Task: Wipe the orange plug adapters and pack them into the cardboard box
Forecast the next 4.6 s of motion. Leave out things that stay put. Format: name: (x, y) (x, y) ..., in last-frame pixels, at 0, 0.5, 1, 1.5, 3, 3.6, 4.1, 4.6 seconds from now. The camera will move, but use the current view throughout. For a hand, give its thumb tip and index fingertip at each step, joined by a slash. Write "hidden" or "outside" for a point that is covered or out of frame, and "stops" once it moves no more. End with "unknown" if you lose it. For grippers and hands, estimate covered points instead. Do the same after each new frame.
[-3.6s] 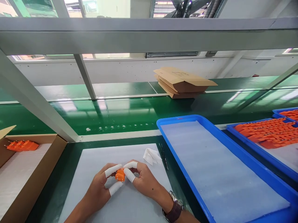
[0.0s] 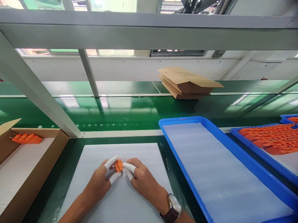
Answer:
orange plug adapter: (119, 165) (116, 169) (115, 168) (115, 167) (121, 173) (117, 165) (119, 168) (119, 166)
white wiping cloth: (125, 172) (121, 174) (116, 180) (121, 171) (127, 170) (125, 172) stops
left hand: (117, 172)/(119, 157) (119, 172)/(116, 157) (116, 170)/(119, 161) (118, 171)/(119, 159) (119, 180)/(122, 159) (116, 173)/(116, 154) stops
right hand: (135, 173)/(122, 168) (129, 174)/(118, 170) (124, 178)/(114, 173) (128, 173)/(120, 168) (134, 170)/(124, 165) (134, 173)/(123, 170) (134, 171)/(123, 168) (134, 170)/(124, 165)

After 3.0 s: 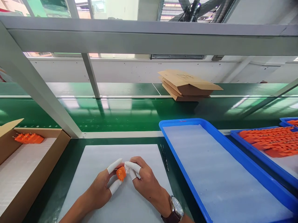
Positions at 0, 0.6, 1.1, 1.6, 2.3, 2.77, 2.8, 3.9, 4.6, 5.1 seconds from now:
orange plug adapter: (121, 173) (118, 165) (119, 168) (120, 167) (117, 163) (118, 165) (118, 165) (114, 164) (112, 161) (111, 161)
white wiping cloth: (128, 170) (126, 173) (125, 174) (126, 171) (128, 169) (125, 173) (125, 173) (128, 166) (133, 161) (134, 164)
left hand: (119, 180)/(123, 160) (117, 173)/(117, 154) (118, 176)/(119, 157) (117, 175)/(118, 157) (118, 172)/(115, 154) (118, 173)/(117, 157) (118, 172)/(117, 157) (116, 168)/(116, 158) (110, 169)/(111, 150) (99, 165)/(99, 147)
right hand: (135, 170)/(125, 165) (134, 173)/(124, 170) (135, 172)/(124, 169) (134, 171)/(124, 166) (136, 171)/(127, 167) (133, 172)/(124, 170) (133, 173)/(124, 170) (136, 167)/(128, 161) (134, 168)/(135, 160) (140, 159)/(137, 155)

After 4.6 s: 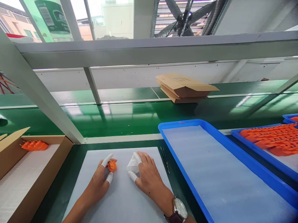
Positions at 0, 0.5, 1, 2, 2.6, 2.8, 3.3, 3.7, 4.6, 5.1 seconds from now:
orange plug adapter: (112, 165) (112, 165) (111, 165) (101, 162) stops
white wiping cloth: (133, 164) (133, 166) (135, 160) (125, 187) (114, 215) (116, 210) (115, 205) (115, 203) (126, 205) (127, 205)
left hand: (111, 173)/(112, 154) (100, 169)/(100, 151) (112, 170)/(110, 154) (113, 182)/(120, 168) (112, 192)/(120, 185) (113, 191)/(118, 192) (106, 194)/(115, 179) (104, 199)/(113, 192) (102, 199)/(114, 196) (100, 215)/outside
right hand: (134, 171)/(135, 164) (139, 162)/(136, 158) (141, 169)/(134, 163) (132, 178)/(133, 177) (138, 203)/(126, 188) (133, 203)/(121, 190) (137, 196)/(125, 184) (136, 193)/(122, 184) (149, 196)/(138, 198) (154, 214)/(142, 210)

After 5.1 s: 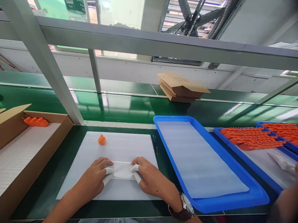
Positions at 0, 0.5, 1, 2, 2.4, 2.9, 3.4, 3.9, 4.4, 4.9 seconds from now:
orange plug adapter: (102, 140) (102, 140) (102, 140) (102, 140) (102, 140) (102, 140) (113, 146) (115, 151) (115, 149) (115, 147)
white wiping cloth: (122, 170) (122, 170) (123, 173) (123, 169) (124, 161) (135, 158) (126, 146) (121, 150) (120, 148) (116, 152)
left hand: (99, 176)/(105, 181) (100, 168)/(116, 162) (100, 172)/(114, 169) (123, 164)/(124, 151) (122, 162)/(124, 156) (109, 153)/(110, 142) (113, 149)/(118, 141) (114, 154)/(117, 138) (115, 150)/(116, 141) (111, 149)/(115, 146)
right hand: (143, 177)/(134, 174) (143, 168)/(135, 166) (143, 175)/(136, 174) (127, 166)/(124, 161) (133, 163)/(132, 159) (133, 157)/(131, 154) (125, 144)/(119, 140) (127, 149)/(118, 142) (123, 149)/(116, 141) (122, 153)/(115, 146)

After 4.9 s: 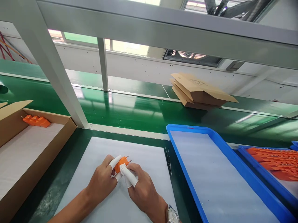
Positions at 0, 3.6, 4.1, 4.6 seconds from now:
orange plug adapter: (122, 164) (110, 153) (109, 158) (115, 164)
white wiping cloth: (123, 173) (137, 169) (137, 169) (134, 164)
left hand: (117, 166)/(121, 163) (118, 164)/(112, 142) (112, 164)/(113, 149) (115, 166)/(121, 158)

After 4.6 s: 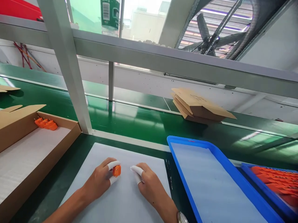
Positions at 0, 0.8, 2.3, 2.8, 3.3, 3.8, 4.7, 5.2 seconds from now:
orange plug adapter: (116, 170) (121, 172) (112, 164) (113, 162) (113, 163) (113, 164) (115, 163) (116, 165)
white wiping cloth: (134, 172) (126, 175) (139, 168) (140, 167) (139, 168) (150, 165) (154, 169) (154, 169)
left hand: (115, 172)/(122, 165) (120, 174)/(124, 166) (109, 169)/(115, 160) (111, 168)/(116, 153) (114, 169)/(113, 150) (108, 166)/(118, 153) (113, 167)/(119, 152) (111, 168)/(121, 156)
right hand: (143, 176)/(131, 170) (134, 181)/(124, 175) (149, 173)/(142, 176) (149, 177)/(141, 169) (150, 181)/(140, 168) (158, 170)/(150, 164) (136, 184)/(125, 178) (138, 183)/(127, 179)

